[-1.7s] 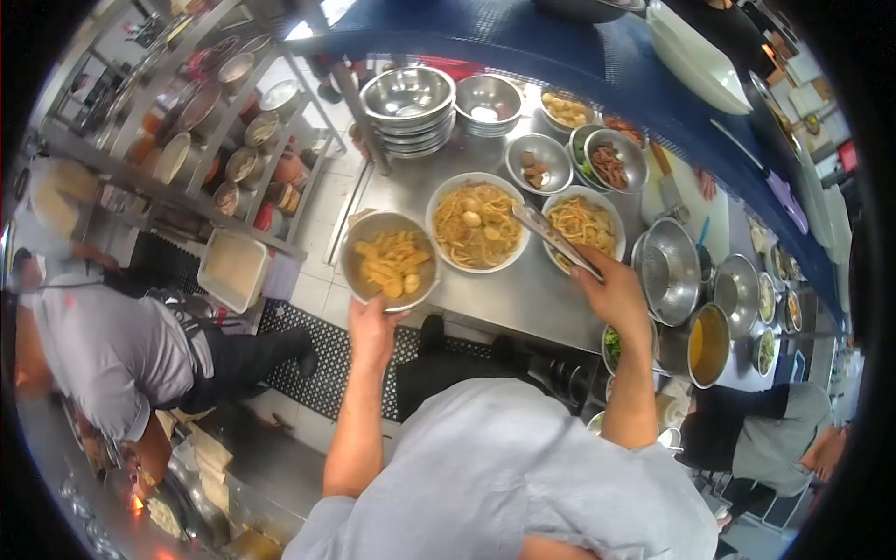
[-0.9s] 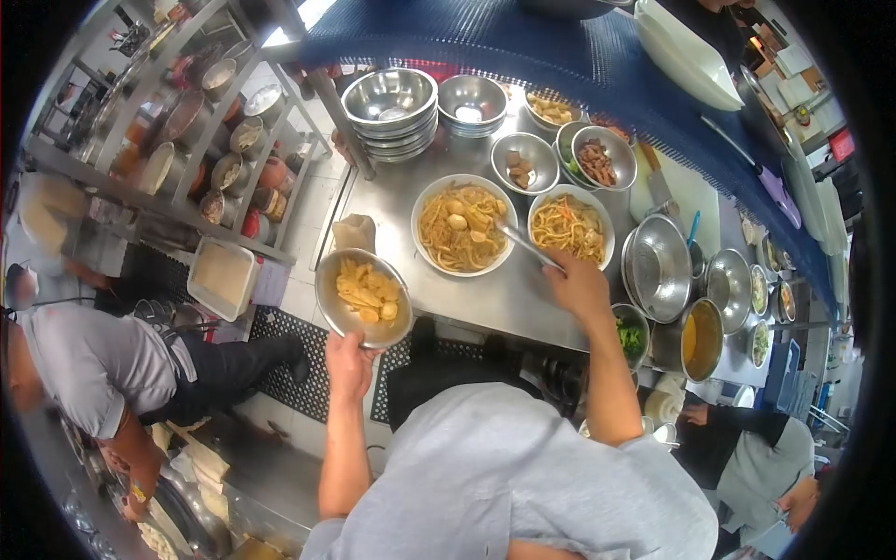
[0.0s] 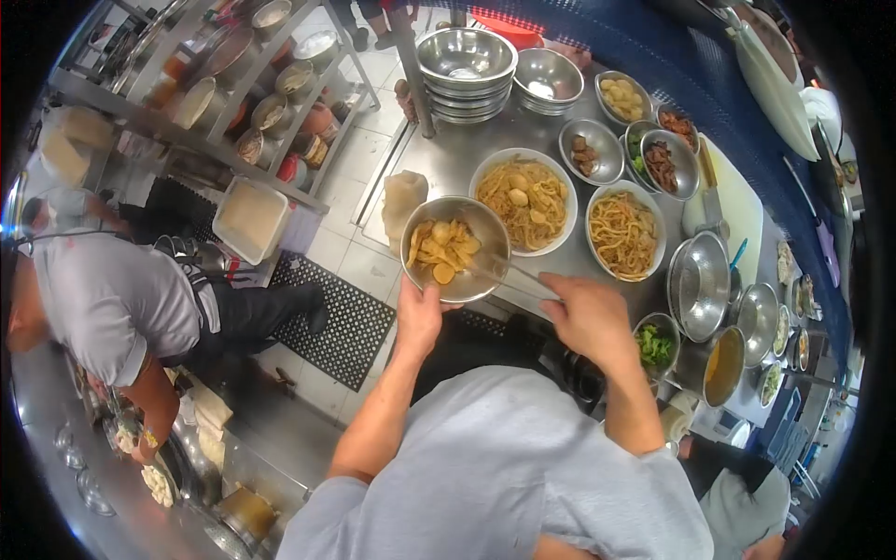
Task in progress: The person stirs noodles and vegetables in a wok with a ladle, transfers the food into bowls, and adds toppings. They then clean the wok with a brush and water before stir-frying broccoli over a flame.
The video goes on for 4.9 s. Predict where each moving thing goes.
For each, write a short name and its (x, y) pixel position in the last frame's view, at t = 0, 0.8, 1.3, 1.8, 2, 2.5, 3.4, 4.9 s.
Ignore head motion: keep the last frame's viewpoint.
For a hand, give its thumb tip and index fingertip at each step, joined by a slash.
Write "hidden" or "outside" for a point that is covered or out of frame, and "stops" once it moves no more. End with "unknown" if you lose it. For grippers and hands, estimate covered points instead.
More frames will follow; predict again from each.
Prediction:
steel bowl for fish cake toppings: (455, 249) (471, 243) (459, 241) (480, 240) (509, 239) (553, 236) (658, 207) (661, 215)
metal tongs: (515, 279) (517, 244) (556, 212) (524, 259) (589, 253) (614, 278) (671, 254) (673, 254)
left hand: (434, 281)/(431, 259) (449, 274)/(448, 252) (442, 275)/(439, 250) (451, 269)/(453, 246) (479, 264)/(485, 244) (524, 254)/(523, 232) (630, 198)/(643, 168) (631, 206)/(644, 173)
right hand: (552, 300)/(550, 279) (551, 271)/(550, 250) (591, 253)/(586, 234) (563, 288)/(554, 262) (618, 286)/(612, 269) (644, 311)/(645, 285) (684, 286)/(681, 272) (685, 281)/(687, 266)

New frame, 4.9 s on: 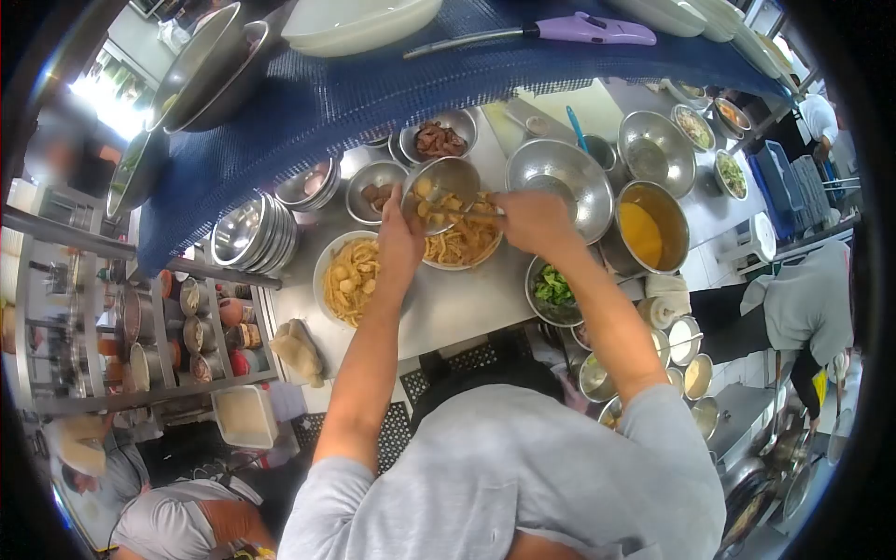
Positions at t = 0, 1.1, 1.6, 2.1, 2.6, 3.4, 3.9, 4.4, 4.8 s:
steel bowl for fish cake toppings: (441, 195) (344, 224) (309, 269) (258, 347) (458, 407) (433, 404) (167, 301) hidden hidden
metal tongs: (473, 214) (396, 231) (349, 270) (402, 285) (573, 397) (541, 535) (422, 432) (266, 286) (157, 222)
left hand: (410, 217)/(394, 184) (332, 261)/(307, 237) (301, 301)/(272, 274) (266, 379)/(260, 366) (421, 406)/(434, 391) (406, 436)/(405, 400) (171, 321)/(171, 313) (207, 250)/(209, 244) (311, 357)/(297, 350)
right hand: (505, 223)/(500, 206) (434, 238)/(424, 227) (378, 266)/(366, 259) (412, 302)/(407, 277) (546, 434)/(560, 419) (523, 547)/(525, 538) (431, 470)/(443, 445) (289, 322)/(298, 308) (191, 207)/(196, 219)

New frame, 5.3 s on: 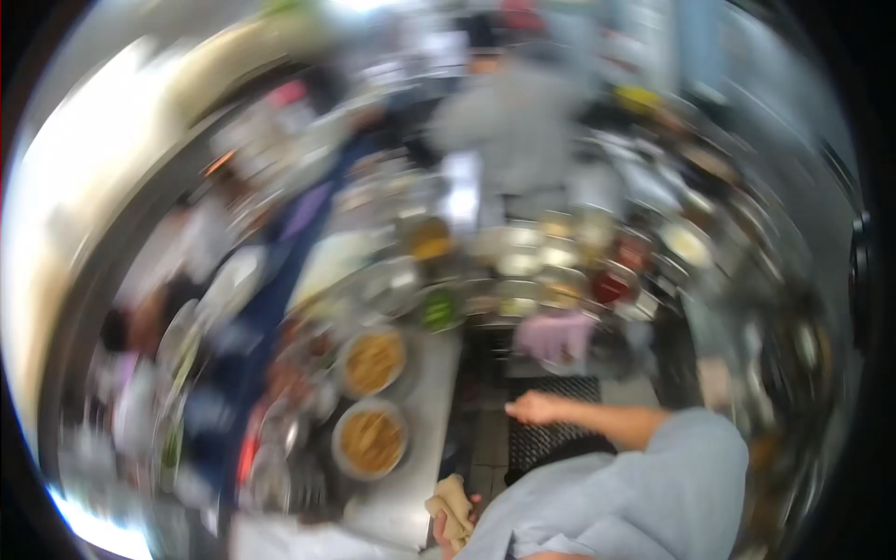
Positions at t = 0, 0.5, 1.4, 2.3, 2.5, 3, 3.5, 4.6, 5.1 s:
beige cloth: (451, 510) (697, 320) (776, 346) hidden hidden (727, 334) (767, 339) (810, 355) (782, 305)
long steel ladle: hidden (801, 354) hidden hidden hidden hidden hidden (831, 343) (799, 317)
large black wok: hidden (823, 350) (812, 345) (797, 357) stops
left hand: (443, 513)/(462, 492) (688, 300)/(697, 317) (778, 345)/(774, 346) unknown
right hand: (505, 406)/(523, 422) (744, 401)/(736, 392) (833, 396)/(835, 385) unknown

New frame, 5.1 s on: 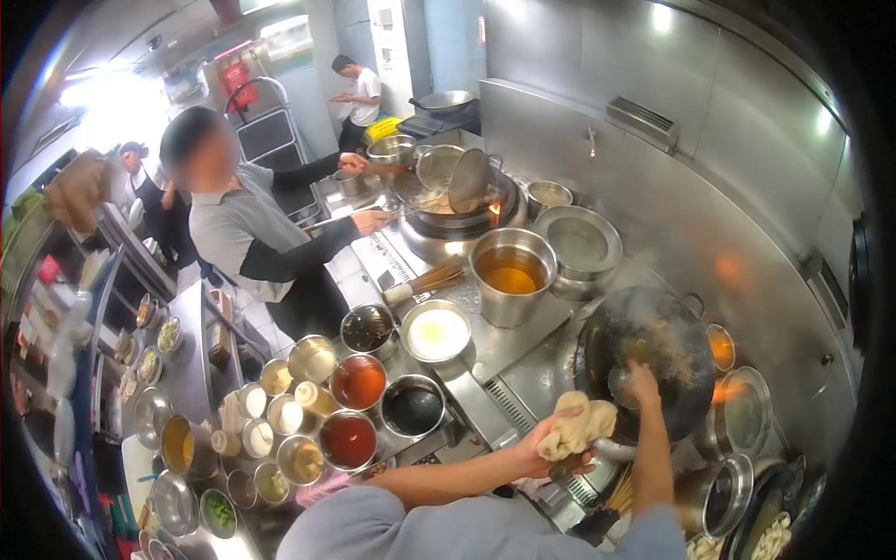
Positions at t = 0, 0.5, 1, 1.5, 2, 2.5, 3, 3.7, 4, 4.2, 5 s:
beige cloth: (577, 426) (580, 423) (591, 406) (585, 409) (563, 430) (522, 460) (507, 427) (516, 432) (503, 446) (535, 443) (599, 405)
long steel ladle: (609, 441) (616, 435) (603, 389) (587, 392) (599, 379) (567, 379) (527, 368) (508, 370) (507, 374) (497, 388) (497, 388)
bamboo wok brush: (620, 496) (620, 496) (629, 495) (691, 386) (690, 361) (646, 359) (627, 365) (658, 349) (681, 407) (665, 346) (664, 401)
left hand: (578, 411)/(600, 429) (579, 403)/(599, 422) (594, 388)/(614, 409) (583, 398)/(605, 410) (561, 439)/(565, 423) (509, 479)/(512, 450) (502, 443)/(502, 417) (517, 441)/(522, 428) (503, 430)/(519, 444) (531, 421)/(549, 439) (607, 405)/(602, 403)
right hand: (632, 381)/(638, 364) (654, 404)/(657, 404) (582, 525)/(621, 520) (669, 464)/(698, 430) (698, 411)/(710, 377) (644, 388)/(654, 368) (640, 386)/(643, 381) (659, 383)/(672, 374) (693, 433)/(698, 419) (673, 385)/(678, 380) (678, 425)/(685, 399)

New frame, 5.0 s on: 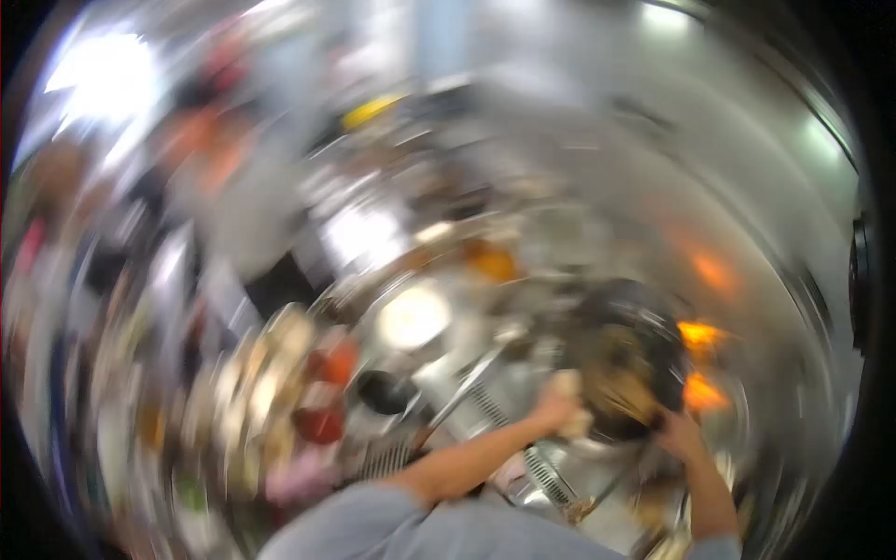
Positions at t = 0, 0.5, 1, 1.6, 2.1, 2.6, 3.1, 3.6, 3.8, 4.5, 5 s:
beige cloth: (570, 400) (521, 430) (570, 405) (561, 412) (558, 405) (533, 377) (582, 352) (636, 352) (627, 403) (565, 408) (567, 415)
large black wok: (626, 358) (581, 359) (614, 364) (620, 363) (620, 362) (603, 372) (621, 373) (646, 368) (660, 397) (622, 363) (621, 364)
bamboo wok brush: (637, 399) (608, 319) (615, 323) (623, 328) (629, 325) (636, 423) (575, 513) (611, 464) (669, 374) (719, 288) (694, 304)
left hand: (578, 401)/(573, 399) (536, 429)/(537, 416) (581, 400)/(554, 388) (571, 404)/(562, 386) (569, 398)/(560, 381) (542, 376)/(526, 352) (589, 352)/(583, 318) (635, 367)/(643, 327) (612, 432)/(635, 392) (570, 401)/(557, 384) (572, 407)/(559, 395)
right hand: (651, 424)/(658, 398) (587, 376)/(591, 352) (638, 363)/(645, 348) (647, 370)/(651, 366) (631, 366)/(635, 360) (651, 484)/(672, 462) (548, 558)/(574, 553) (575, 539)/(611, 523) (628, 440)/(654, 423) (689, 345)/(709, 330) (671, 359)/(685, 348)

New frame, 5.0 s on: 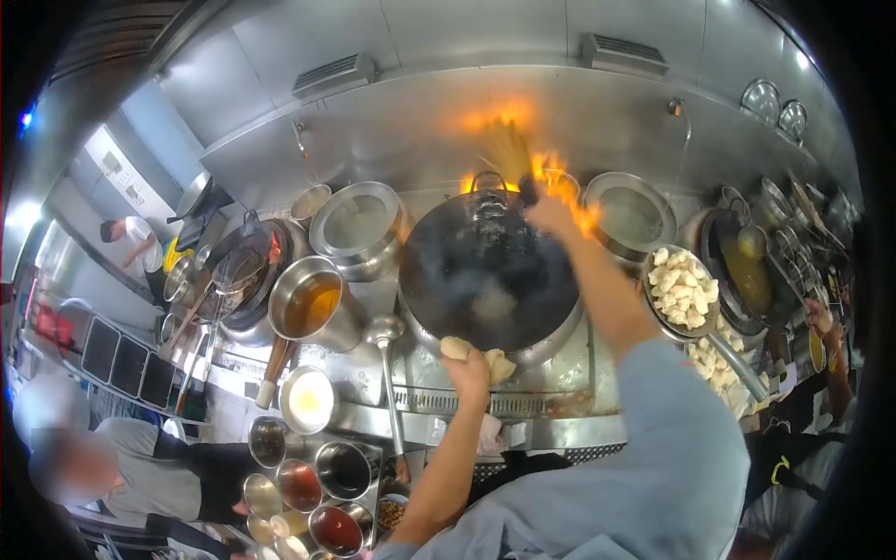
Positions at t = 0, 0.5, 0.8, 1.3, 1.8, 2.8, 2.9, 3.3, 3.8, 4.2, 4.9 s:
beige cloth: (477, 358) (480, 358) (480, 358) (444, 441) outside outside outside outside (409, 551) (364, 446) hidden
long steel ladle: (391, 392) (391, 392) (391, 392) (391, 392) (391, 392) (391, 392) (391, 392) (391, 392) (419, 314) (386, 229) (526, 295)
bamboo wok brush: (512, 161) (507, 195) (528, 285) hidden hidden hidden hidden (588, 404) stops
steel bowl for broccoli: hidden hidden hidden outside outside outside outside outside (363, 507) (329, 378) (417, 201)
left hand: (473, 350)/(456, 349) (475, 352)/(456, 352) (474, 350)/(456, 351) (418, 426)/(439, 413) outside outside outside outside (382, 536)/(385, 526) (332, 413)/(314, 403) (401, 225)/(381, 194)
right hand: (520, 233)/(530, 208) (523, 254)/(526, 230) (559, 296)/(544, 260) (531, 282)/(519, 256) (493, 371)/(497, 356) outside outside (412, 475)/(415, 476) (432, 399)/(431, 386) (386, 233)/(382, 239) (550, 352)/(540, 343)

